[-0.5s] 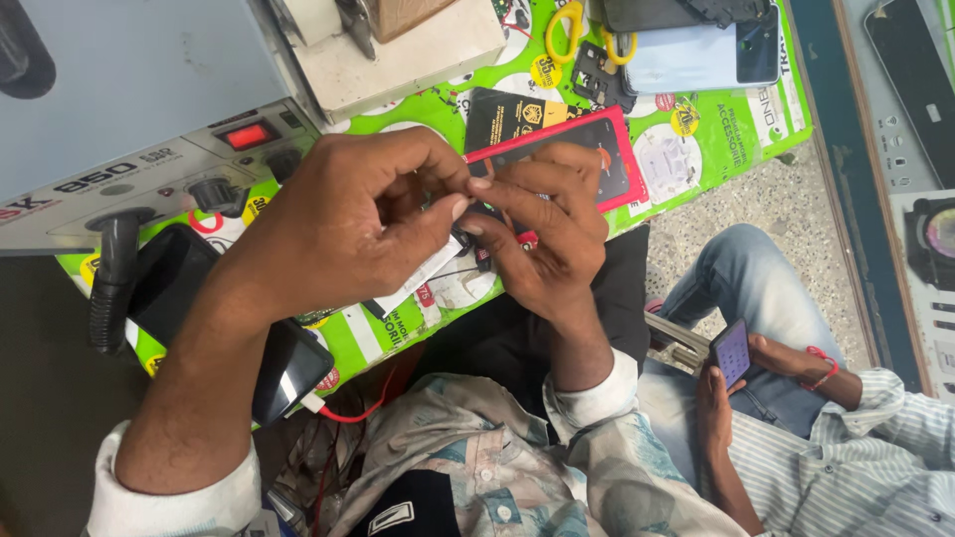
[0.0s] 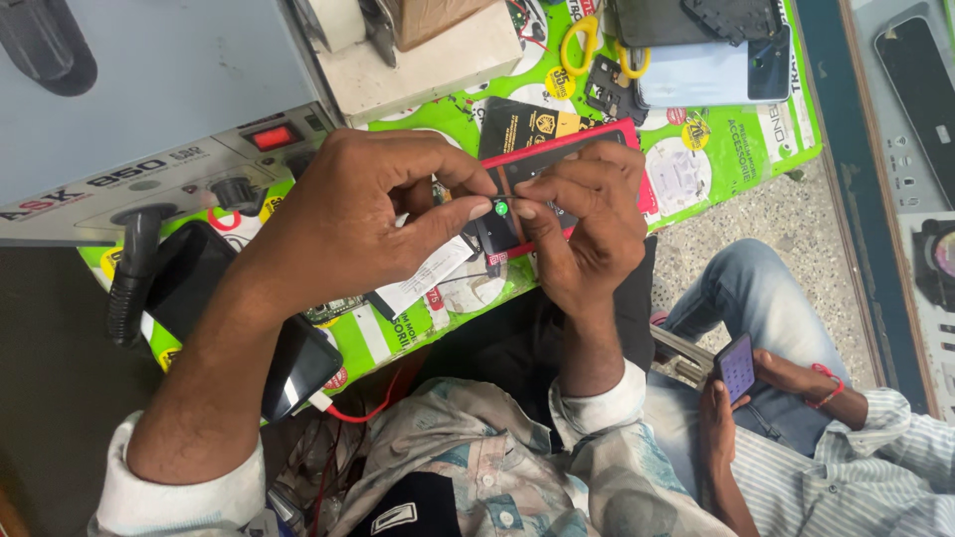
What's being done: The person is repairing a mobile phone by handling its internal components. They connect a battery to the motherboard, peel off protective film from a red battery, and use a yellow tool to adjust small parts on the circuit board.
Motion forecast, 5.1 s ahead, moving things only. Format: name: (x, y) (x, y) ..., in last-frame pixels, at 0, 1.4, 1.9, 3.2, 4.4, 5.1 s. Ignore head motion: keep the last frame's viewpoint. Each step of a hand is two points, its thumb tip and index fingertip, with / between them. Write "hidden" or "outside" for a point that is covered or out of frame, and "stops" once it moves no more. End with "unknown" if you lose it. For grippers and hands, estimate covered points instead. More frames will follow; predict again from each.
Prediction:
thin black strip: (501, 198) (438, 114) (401, 75) (385, 76) (396, 79) (402, 81)
yellow toothbrush: hidden hidden (647, 30) (592, 117) (600, 125) (572, 142)
left hand: (479, 210)/(481, 188) (418, 129)/(404, 125) (378, 99)/(361, 98) (350, 97)/(335, 82) (366, 95)/(346, 81) (383, 95)/(357, 81)
right hand: (510, 198)/(530, 186) outside (657, 155)/(639, 133) (653, 182)/(628, 181) (643, 184)/(619, 166) (620, 189)/(599, 172)

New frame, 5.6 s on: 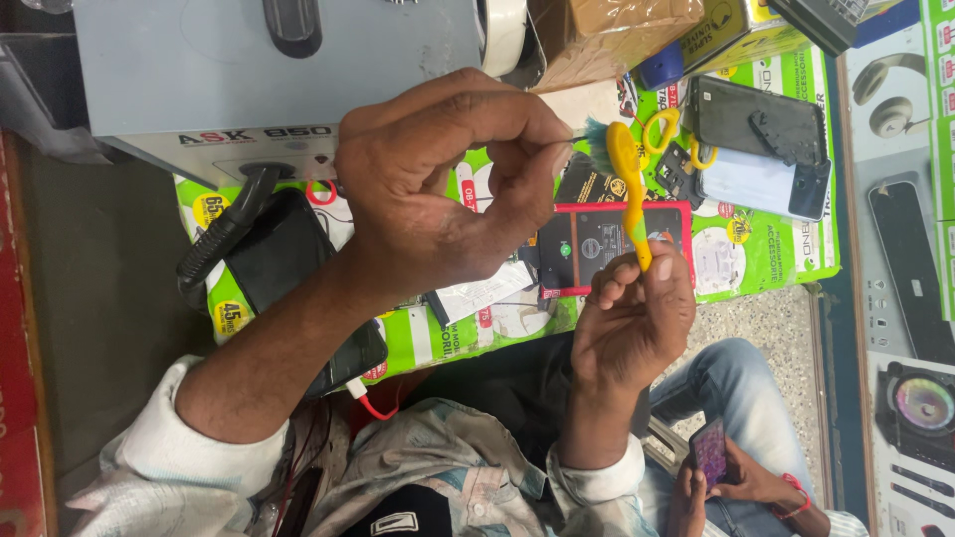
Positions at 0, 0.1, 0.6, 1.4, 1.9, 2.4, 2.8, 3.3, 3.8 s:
thin black strip: (577, 139) (585, 139) (588, 146) (587, 151) (587, 154) (572, 155) (594, 221) (613, 281) (620, 309)
yellow toothbrush: (636, 221) (643, 220) (651, 221) (618, 225) (609, 205) (668, 186) (734, 225) (791, 349) (774, 385)
left hand: (557, 143)/(552, 127) (555, 144)/(551, 128) (556, 152)/(556, 129) (557, 154)/(561, 131) (552, 167)/(562, 142) (543, 160)/(543, 138) (589, 219)/(597, 203) (598, 278)/(605, 264) (597, 306)/(619, 286)
right hand: (669, 269)/(656, 246) (675, 269)/(660, 246) (683, 272)/(663, 251) (653, 273)/(632, 251) (651, 267)/(637, 246) (693, 267)/(676, 244) (657, 280)/(653, 236) (643, 316)/(660, 330) (632, 320)/(675, 345)

